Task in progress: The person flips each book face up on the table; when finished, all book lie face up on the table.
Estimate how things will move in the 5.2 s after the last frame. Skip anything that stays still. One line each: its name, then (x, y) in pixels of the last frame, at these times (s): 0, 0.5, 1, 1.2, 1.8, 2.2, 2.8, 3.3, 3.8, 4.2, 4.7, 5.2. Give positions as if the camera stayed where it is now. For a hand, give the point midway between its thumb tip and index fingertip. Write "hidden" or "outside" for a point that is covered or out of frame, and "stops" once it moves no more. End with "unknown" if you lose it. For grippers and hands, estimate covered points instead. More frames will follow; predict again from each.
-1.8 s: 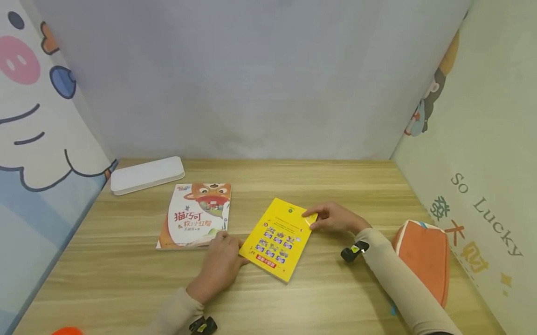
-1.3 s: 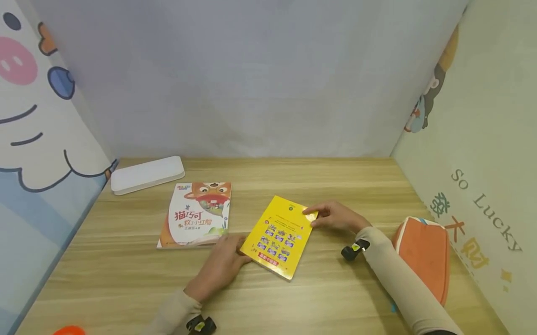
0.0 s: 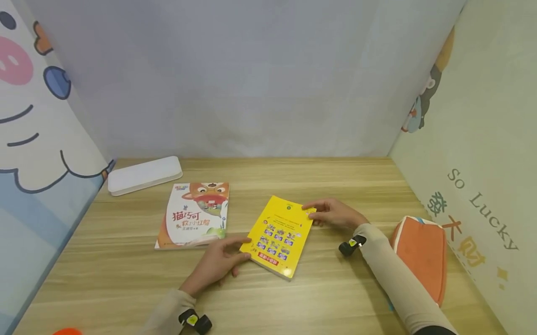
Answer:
yellow paperback book: (279, 236) (279, 235) (279, 235) (279, 235) (280, 236) (283, 233) (285, 226) (289, 222) (292, 219) stops
left hand: (250, 243) (250, 241) (249, 242) (250, 243) (250, 242) (251, 241) (252, 238) (258, 238) (264, 241) (265, 240) (269, 243) (270, 245)
right hand: (300, 211) (300, 209) (298, 210) (298, 210) (301, 210) (304, 206) (306, 195) (308, 186) (306, 179) (303, 176) (298, 172) (293, 171)

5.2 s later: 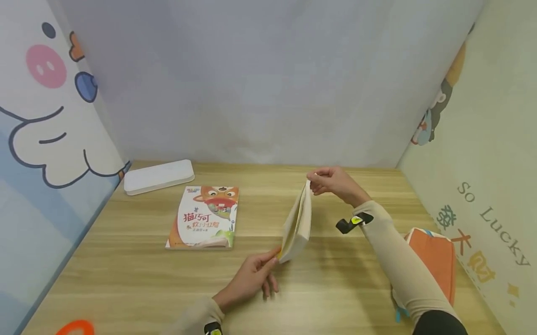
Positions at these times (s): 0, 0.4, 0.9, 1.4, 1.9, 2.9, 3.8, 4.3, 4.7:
yellow paperback book: (296, 222) (293, 221) (289, 218) (288, 217) (286, 217) (282, 225) (285, 229) stops
left hand: (277, 249) (277, 249) (280, 254) (281, 254) (285, 260) (298, 272) (300, 271) (297, 266) (294, 259)
right hand: (302, 178) (299, 177) (298, 178) (294, 176) (288, 175) (272, 185) (268, 193) (271, 194) (271, 200)

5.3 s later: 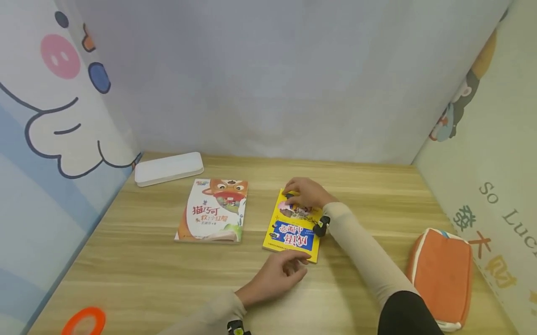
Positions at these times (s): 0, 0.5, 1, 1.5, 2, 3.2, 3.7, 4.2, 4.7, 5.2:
yellow paperback book: (293, 225) (293, 226) (294, 224) (309, 219) (310, 223) (300, 224) (298, 224) (293, 217) (288, 213) (289, 213)
left hand: (303, 258) (313, 259) (307, 250) (286, 235) (284, 225) (282, 223) (275, 233) (270, 228) (266, 222) (266, 224)
right hand: (279, 196) (275, 197) (286, 195) (319, 202) (332, 221) (316, 231) (313, 226) (307, 221) (302, 216) (302, 216)

